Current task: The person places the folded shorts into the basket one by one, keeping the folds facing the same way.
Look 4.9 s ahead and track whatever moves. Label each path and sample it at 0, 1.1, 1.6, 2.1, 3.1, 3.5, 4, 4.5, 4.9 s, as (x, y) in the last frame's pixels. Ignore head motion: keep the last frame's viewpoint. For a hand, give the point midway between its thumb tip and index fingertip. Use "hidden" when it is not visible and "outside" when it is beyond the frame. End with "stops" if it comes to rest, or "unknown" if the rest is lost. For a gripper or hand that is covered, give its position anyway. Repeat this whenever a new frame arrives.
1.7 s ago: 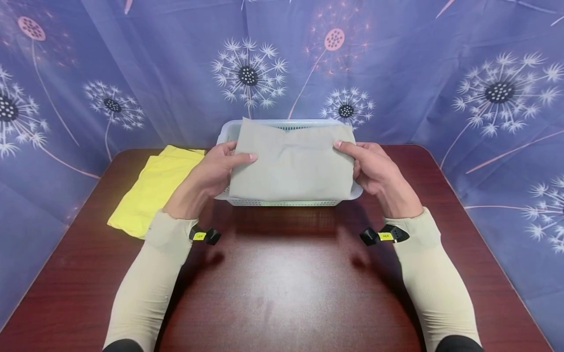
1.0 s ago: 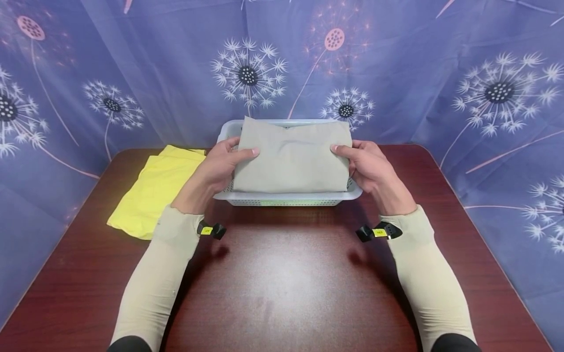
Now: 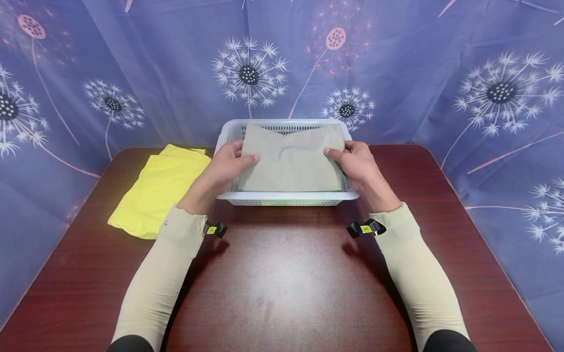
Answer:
left hand: (261, 151) (258, 156) (257, 157) (258, 159) (257, 161) (253, 159) (252, 161) (251, 164) (246, 165)
right hand: (330, 148) (328, 154) (327, 156) (329, 154) (331, 150) (332, 150) (333, 151) (334, 158) (335, 165)

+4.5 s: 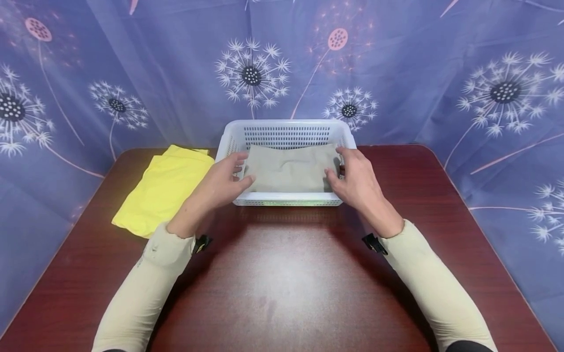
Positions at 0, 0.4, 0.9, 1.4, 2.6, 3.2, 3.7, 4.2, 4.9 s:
folded yellow shorts: (165, 190) (165, 190) (165, 190) (165, 190) (165, 190) (168, 192) (169, 192) (171, 194) (172, 200)
left hand: (253, 165) (248, 165) (233, 166) (215, 167) (188, 174) (187, 184) (188, 187) (189, 188) (187, 197)
right hand: (337, 158) (338, 166) (337, 175) (337, 182) (348, 194) stops

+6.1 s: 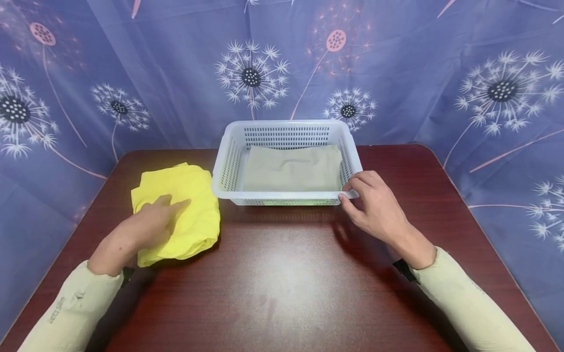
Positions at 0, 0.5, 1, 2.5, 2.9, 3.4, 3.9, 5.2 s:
folded yellow shorts: (177, 212) (180, 222) (182, 231) (203, 255) (211, 258) (222, 259) (236, 258) (260, 257)
left hand: (184, 209) (181, 223) (183, 233) (212, 260) (222, 262) (237, 261) (251, 259) (275, 258)

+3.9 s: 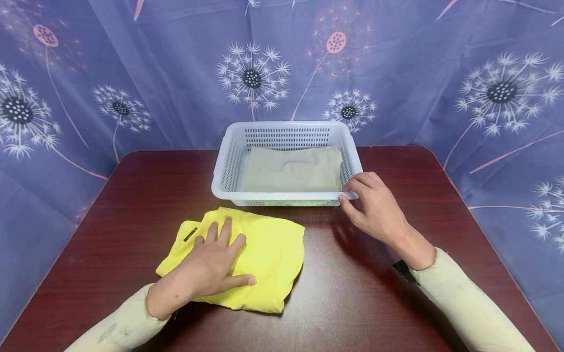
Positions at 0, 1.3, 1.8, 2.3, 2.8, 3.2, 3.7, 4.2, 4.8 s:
folded yellow shorts: (236, 258) (260, 258) (268, 256) (275, 256) (281, 255) stops
left hand: (252, 259) (275, 259) (283, 257) (289, 256) (295, 255) (298, 254) (298, 254) (297, 254) (289, 250)

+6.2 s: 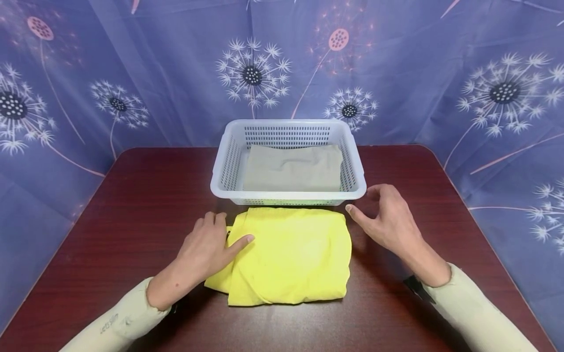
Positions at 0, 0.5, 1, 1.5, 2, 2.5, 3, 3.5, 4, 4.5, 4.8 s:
right hand: (364, 201) (353, 212) (341, 223) (337, 231) (336, 230) (334, 230) (335, 233) (335, 233) stops

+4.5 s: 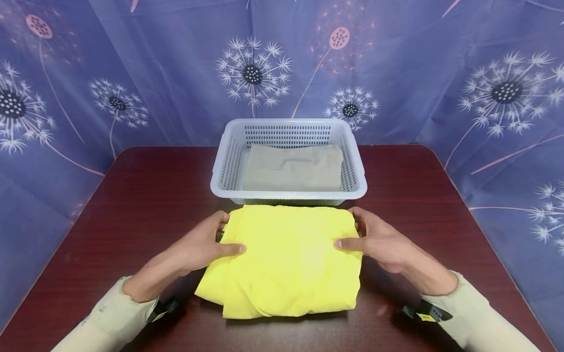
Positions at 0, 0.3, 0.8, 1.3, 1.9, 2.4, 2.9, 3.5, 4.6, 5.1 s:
folded yellow shorts: (285, 260) (284, 261) (284, 258) (287, 248) (288, 233) (289, 221) (289, 210) (290, 198) (288, 180) (289, 174)
left hand: (241, 236) (239, 236) (238, 230) (240, 217) (242, 204) (244, 192) (246, 181) (249, 172) (249, 158) (250, 154)
right hand: (338, 234) (340, 232) (341, 226) (346, 217) (348, 203) (348, 191) (348, 182) (346, 171) (340, 156) (339, 152)

